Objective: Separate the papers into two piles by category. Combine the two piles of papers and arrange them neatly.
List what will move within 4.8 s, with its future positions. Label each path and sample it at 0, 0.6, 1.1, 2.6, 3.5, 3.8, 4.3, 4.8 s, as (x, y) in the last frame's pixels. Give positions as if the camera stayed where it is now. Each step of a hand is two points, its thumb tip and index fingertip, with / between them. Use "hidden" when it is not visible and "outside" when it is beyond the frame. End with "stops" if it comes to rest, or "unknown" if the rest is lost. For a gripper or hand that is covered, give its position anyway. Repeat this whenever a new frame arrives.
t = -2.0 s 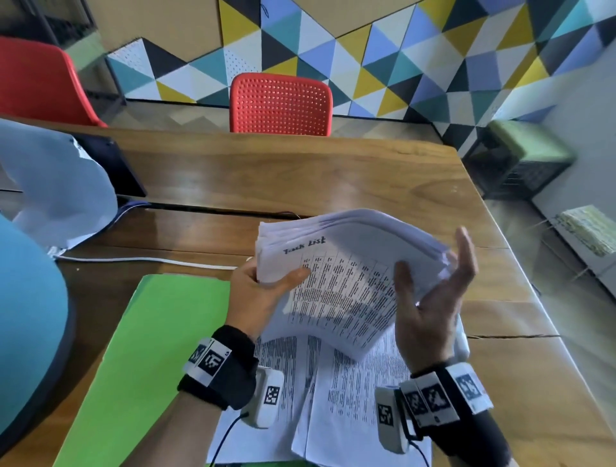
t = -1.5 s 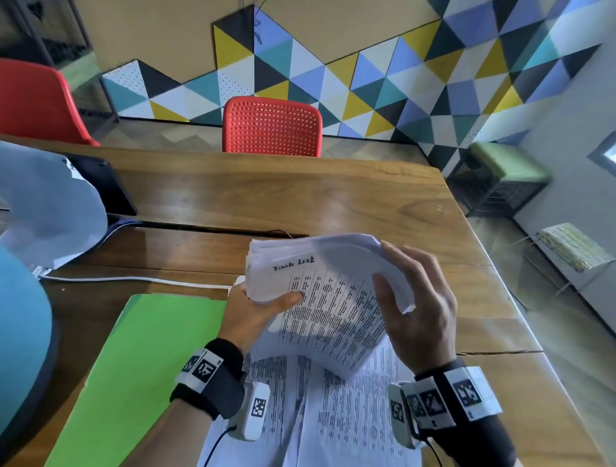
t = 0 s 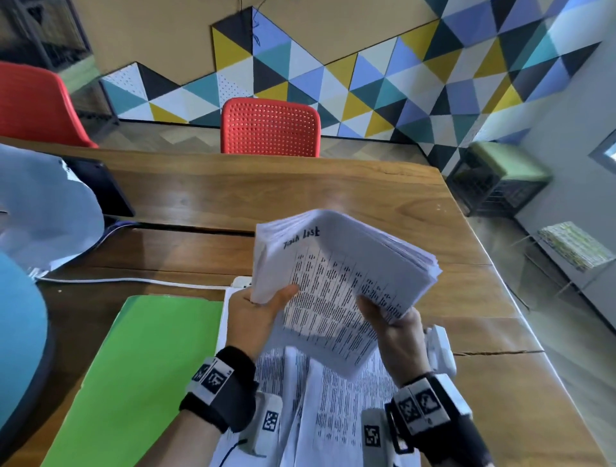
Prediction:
thick stack of printed papers: (337, 287) (280, 320) (236, 372) (228, 377) (228, 361) (233, 360) (237, 395) (173, 392)
papers headed Admin in black: (345, 409) (345, 409) (341, 388) (234, 388) (215, 397) (211, 393) hidden hidden
thin sheaf headed Task list: hidden hidden hidden (315, 395) (343, 389) (359, 322) hidden hidden
papers headed Admin in orange: hidden hidden hidden hidden hidden (323, 444) (323, 444) (300, 378)
left hand: (295, 291)/(288, 292) (251, 314)/(247, 324) (205, 368)/(181, 392) (234, 365)/(215, 397) (198, 369)/(174, 375) (204, 366)/(197, 373) (196, 353)/(191, 364) (145, 366)/(144, 366)
right hand: (360, 303)/(361, 302) (366, 327)/(371, 324) (380, 382)/(397, 381) (364, 382)/(363, 385) (367, 394)/(387, 394) (391, 309)/(404, 326) (322, 359)/(341, 358) (338, 365)/(357, 374)

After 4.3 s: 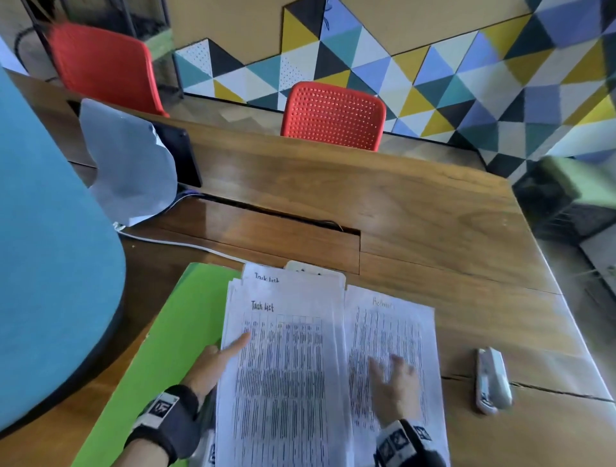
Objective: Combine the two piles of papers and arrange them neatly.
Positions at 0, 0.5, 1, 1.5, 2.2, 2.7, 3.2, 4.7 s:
thick stack of printed papers: (284, 376) (227, 359) (230, 373) (233, 370) (330, 377) (378, 301) (400, 314) (399, 314)
papers headed Admin in orange: (393, 371) (351, 373) (338, 375) (352, 364) hidden hidden hidden hidden
left hand: (254, 328)/(241, 336) (207, 330)/(202, 329) (201, 337)/(181, 343) (202, 339)/(201, 338) (306, 343)/(282, 339) (339, 306)/(333, 296) (348, 307)/(340, 288) (340, 318)/(340, 297)
right hand: (368, 358)/(385, 361) (383, 367)/(401, 381) (349, 378)/(388, 384) (383, 364)/(385, 376) (359, 379)/(373, 377) (403, 330)/(402, 321) (394, 337)/(405, 337) (433, 360)/(446, 356)

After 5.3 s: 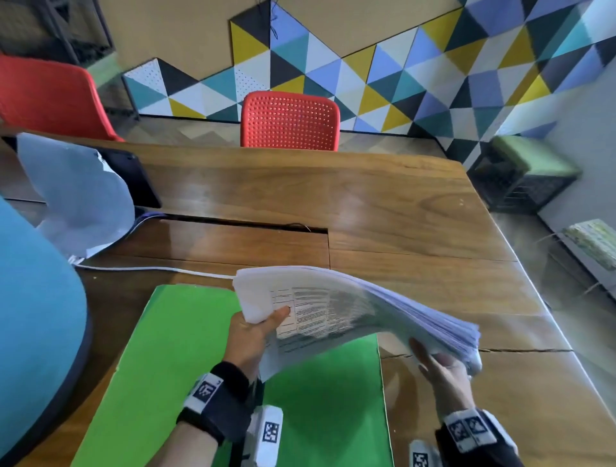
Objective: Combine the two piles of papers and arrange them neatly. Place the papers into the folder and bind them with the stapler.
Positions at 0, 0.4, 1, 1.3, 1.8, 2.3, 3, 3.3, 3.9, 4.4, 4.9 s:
thick stack of printed papers: (351, 313) (380, 314) (381, 274) (366, 293) (350, 286) (350, 319) (353, 346) (327, 400) (330, 392) (331, 404) (332, 408)
left hand: (287, 312)/(284, 302) (311, 327)/(303, 306) (337, 303)/(329, 293) (330, 317)/(316, 308) (317, 317)/(313, 310) (305, 309)/(253, 269) (312, 313)/(317, 312) (307, 375)/(275, 372) (293, 298)/(302, 302) (295, 306)/(301, 305) (297, 308)/(298, 305)
right hand: (409, 340)/(412, 335) (426, 322)/(420, 309) (392, 312)/(396, 308) (364, 339)/(367, 330) (370, 349)/(369, 347) (416, 335)/(428, 348) (421, 320)/(419, 305) (359, 370)/(361, 368) (370, 303)/(366, 295) (375, 317)/(369, 318) (379, 320)/(371, 317)

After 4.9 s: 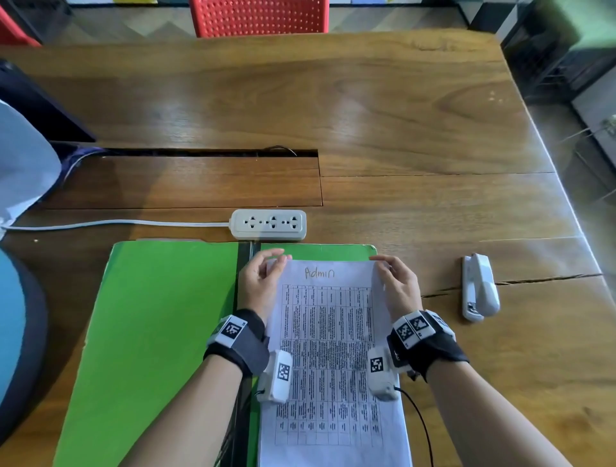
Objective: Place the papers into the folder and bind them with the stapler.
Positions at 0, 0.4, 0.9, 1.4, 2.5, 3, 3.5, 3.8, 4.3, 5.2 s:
thick stack of printed papers: (329, 361) (330, 363) (333, 363) (336, 360) (334, 387) (335, 388) (331, 364) (329, 364) (329, 364) (314, 367)
green folder: (212, 351) (212, 351) (212, 351) (212, 351) (212, 351) (212, 351) (212, 351) (212, 351) (209, 354) outside
white stapler: (479, 287) (479, 287) (477, 282) (453, 243) (326, 236) (327, 235) (445, 272) (451, 287) stops
left hand: (283, 258)/(284, 254) (276, 270)/(277, 284) (279, 269)/(280, 281) (288, 265)/(288, 274) (311, 264)/(302, 265) (298, 307)/(296, 306) (280, 302)/(278, 304) (248, 296)/(247, 292) (129, 352)/(97, 352) (117, 377)/(140, 372)
right hand: (382, 263)/(372, 260) (383, 264)/(372, 262) (460, 275)/(497, 286) (468, 226)/(457, 239) (327, 213)/(325, 222) (328, 200)/(318, 228) (439, 272)/(447, 275) (449, 279)/(473, 273) (385, 345)/(404, 372) (377, 340)/(374, 335)

